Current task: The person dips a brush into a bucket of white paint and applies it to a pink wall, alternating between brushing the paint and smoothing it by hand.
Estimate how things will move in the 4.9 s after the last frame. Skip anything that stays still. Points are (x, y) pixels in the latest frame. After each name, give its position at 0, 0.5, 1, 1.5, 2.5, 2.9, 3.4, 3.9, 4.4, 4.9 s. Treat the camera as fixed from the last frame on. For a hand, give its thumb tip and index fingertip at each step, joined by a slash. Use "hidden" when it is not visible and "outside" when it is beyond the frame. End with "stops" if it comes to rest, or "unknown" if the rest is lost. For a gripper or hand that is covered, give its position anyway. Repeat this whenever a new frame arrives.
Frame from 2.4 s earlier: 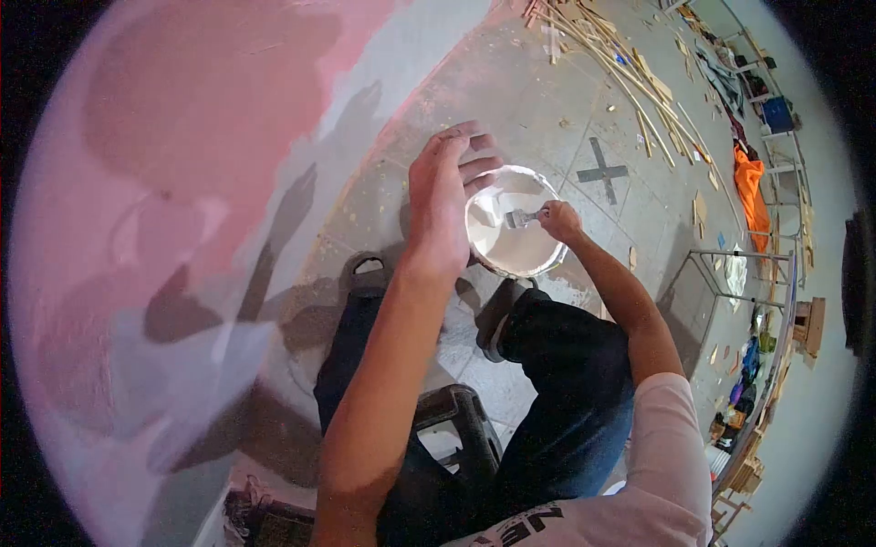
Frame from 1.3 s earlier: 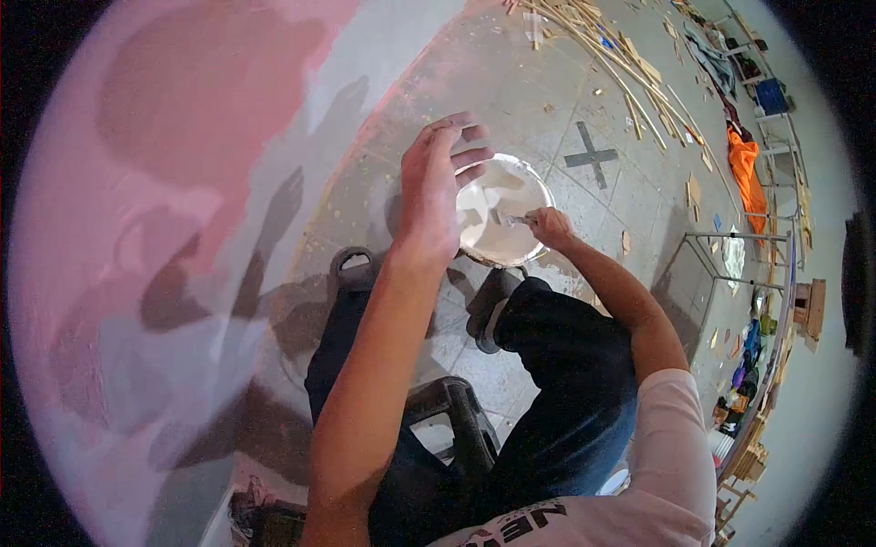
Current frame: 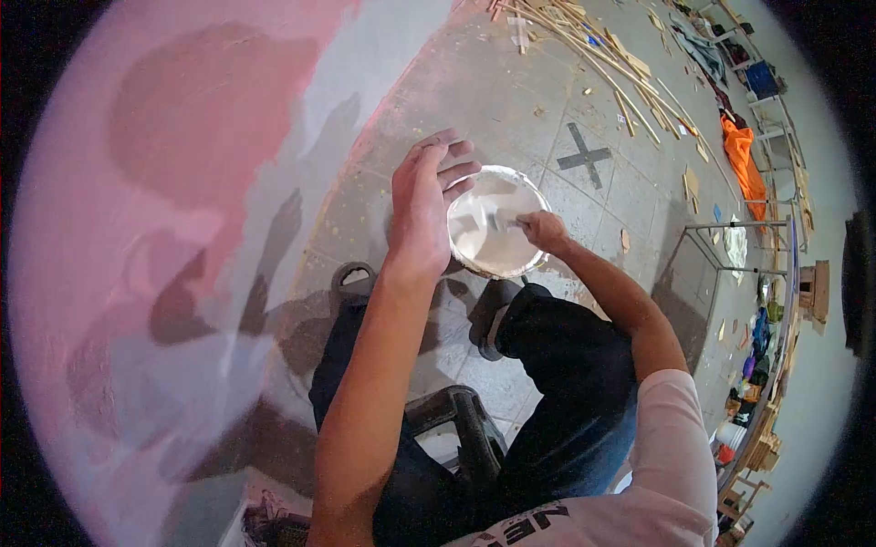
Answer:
paintbrush: (509, 222) (516, 243) (528, 219) (657, 180) (267, 336) (254, 349) (289, 355) (222, 330) (189, 344) (162, 350)
left hand: (443, 141)/(455, 135) (442, 142)/(454, 135) (377, 154)/(389, 136) unknown
right hand: (522, 225)/(522, 225) (523, 241)/(526, 241) (557, 224)/(550, 224) (672, 260)/(654, 239) (307, 352)/(288, 349) (287, 365)/(284, 362) (317, 378)/(302, 356) (241, 333)/(233, 334) (216, 351)/(208, 352) (186, 360)/(175, 352)

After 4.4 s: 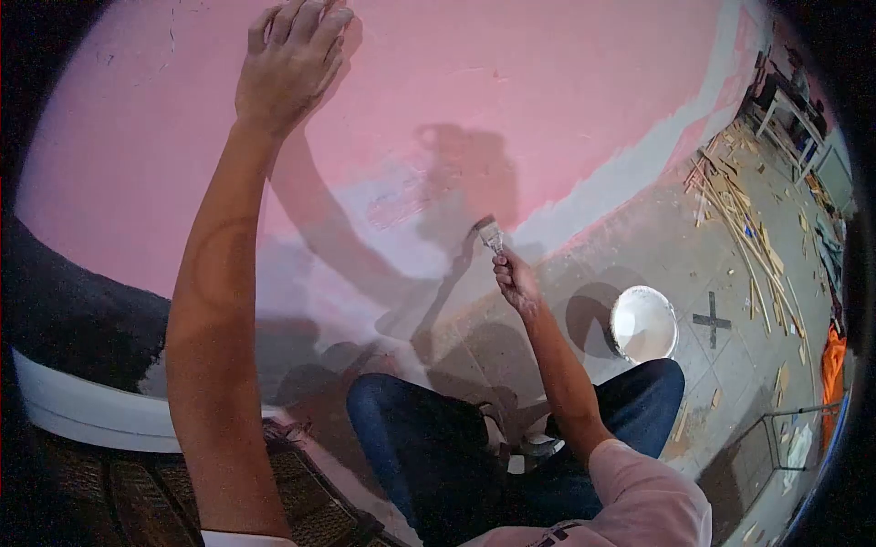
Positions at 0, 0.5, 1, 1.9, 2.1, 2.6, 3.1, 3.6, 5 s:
paintbrush: (493, 238) (489, 223) (480, 198) (482, 162) (480, 221) (477, 178) (487, 183) (472, 173) (504, 264)
right hand: (505, 253)/(499, 250) (501, 237)/(493, 231) (501, 218)/(491, 215) (512, 189)/(493, 178) (498, 235)/(490, 236) (501, 196)/(489, 189) (509, 209)/(506, 198) (498, 204)/(495, 194) (511, 276)/(505, 264)

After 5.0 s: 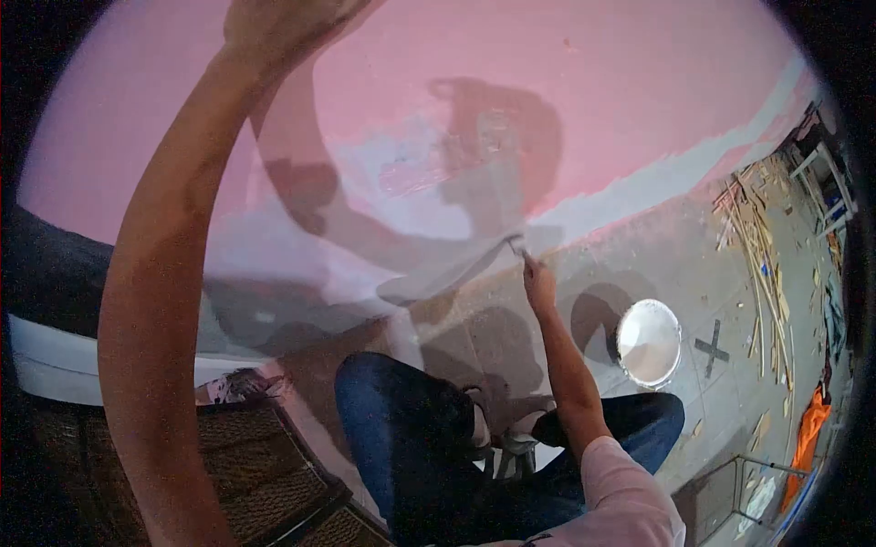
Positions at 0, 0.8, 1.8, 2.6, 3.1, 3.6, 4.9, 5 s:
paintbrush: (523, 252) (530, 268) (514, 274) (523, 265) (515, 262) (511, 253) (530, 240) (532, 253)
right hand: (528, 266)/(524, 251) (534, 275)/(529, 266) (520, 287)/(523, 274) (529, 277)/(529, 266) (519, 267)/(515, 269) (517, 253)/(514, 258) (539, 259)/(537, 262) (535, 260)/(534, 261)

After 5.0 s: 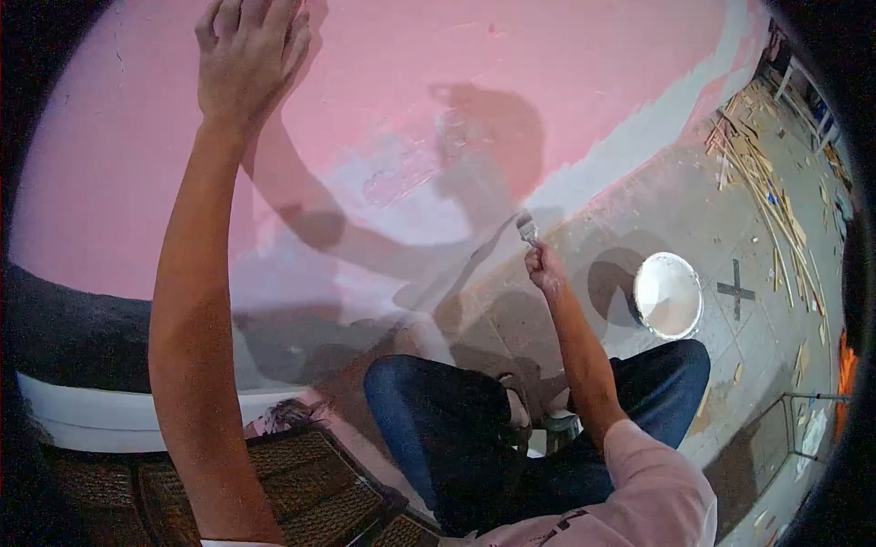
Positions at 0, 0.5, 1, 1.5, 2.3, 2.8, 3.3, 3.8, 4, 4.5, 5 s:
paintbrush: (528, 232) (521, 232) (503, 198) (479, 150) (497, 216) (504, 231) (478, 148) (461, 148) (481, 220) (447, 117) (488, 220)
left hand: (296, 18)/outside (300, 13)/outside (296, 14)/outside (298, 11)/outside (291, 18)/outside (291, 18)/outside (295, 16)/outside (295, 28)/outside (290, 28)/outside (282, 24)/outside (276, 29)/(262, 4)
right hand: (533, 238)/(531, 240) (526, 230)/(529, 240) (510, 202)/(507, 203) (510, 178)/(502, 176) (514, 232)/(509, 232) (512, 242)/(511, 247) (510, 185)/(491, 167) (490, 194)/(484, 165) (494, 234)/(492, 226) (477, 155)/(468, 130) (503, 229)/(502, 223)

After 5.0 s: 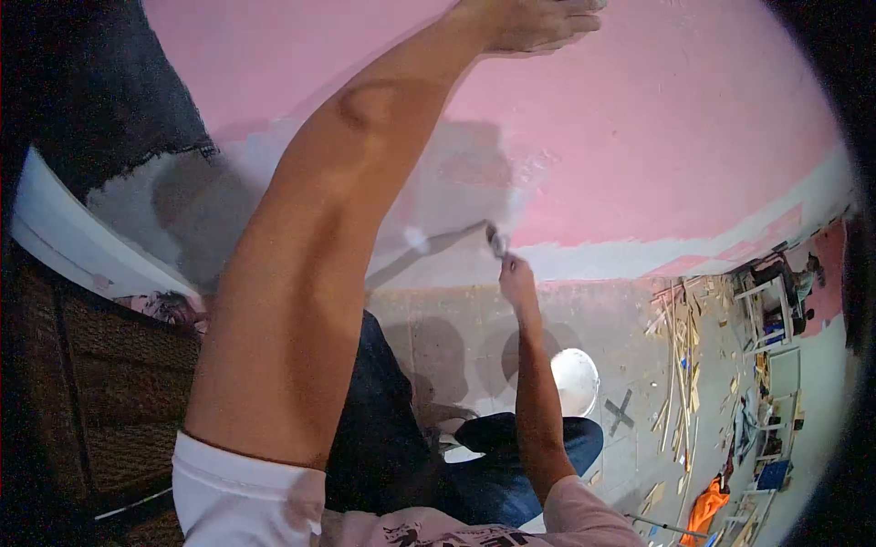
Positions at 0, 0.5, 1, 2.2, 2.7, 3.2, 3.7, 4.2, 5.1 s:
paintbrush: (498, 245) (533, 197) (543, 190) (494, 371) (518, 386) (577, 405) (566, 412) (577, 405) (558, 378)
left hand: (574, 34)/(589, 16) (577, 36)/(591, 20) (574, 36)/(589, 20) (575, 47)/(604, 33) (575, 44)/(607, 29) (594, 45)/(623, 27) (683, 257)/(721, 265) (575, 366)/(576, 352) (573, 352)/(572, 340)
right hand: (506, 258)/(505, 253) (529, 235)/(536, 211) (550, 215)/(551, 195) (489, 374)/(485, 376) (519, 394)/(512, 395) (603, 415)/(590, 414) (585, 418)/(575, 414) (585, 410)/(580, 410) (565, 375)/(557, 384)

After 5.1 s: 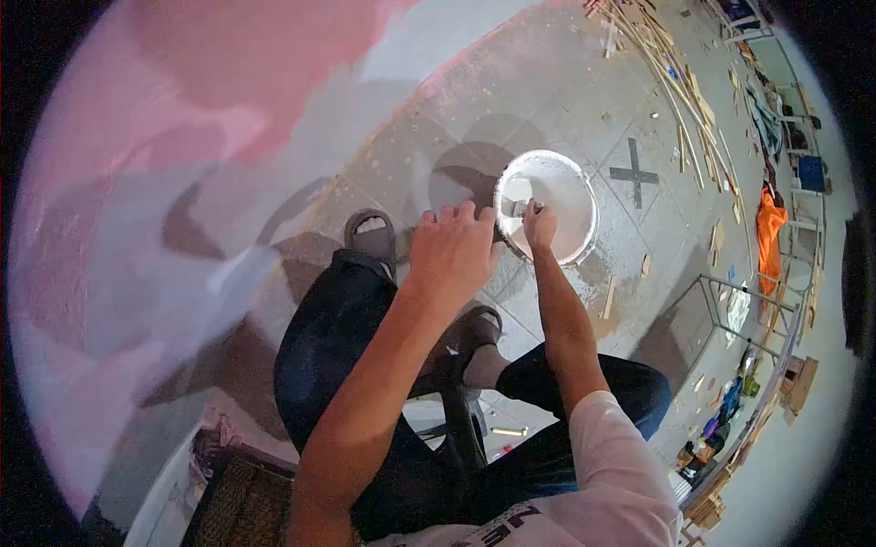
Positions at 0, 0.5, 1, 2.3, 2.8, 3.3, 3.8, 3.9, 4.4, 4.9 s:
paintbrush: (524, 208) (566, 206) (582, 203) (553, 223) (553, 221) (552, 221) (553, 222) (558, 221) (576, 237) (660, 394)
left hand: (497, 247)/(483, 216) (522, 247)/(509, 218) (535, 244)/(522, 215) (522, 207)/(496, 190) (518, 209)/(496, 191) (516, 208)/(493, 190) (521, 207)/(494, 188) (521, 206)/(494, 189) (536, 212)/(508, 185) unknown
right hand: (530, 199)/(529, 215) (606, 205)/(585, 212) (621, 213)/(601, 214) (568, 210)/(561, 215) (570, 211)/(562, 215) (567, 213)/(575, 212) (572, 215)/(565, 220) (568, 218)/(562, 225) (607, 275)/(587, 259) (595, 451)/(582, 396)

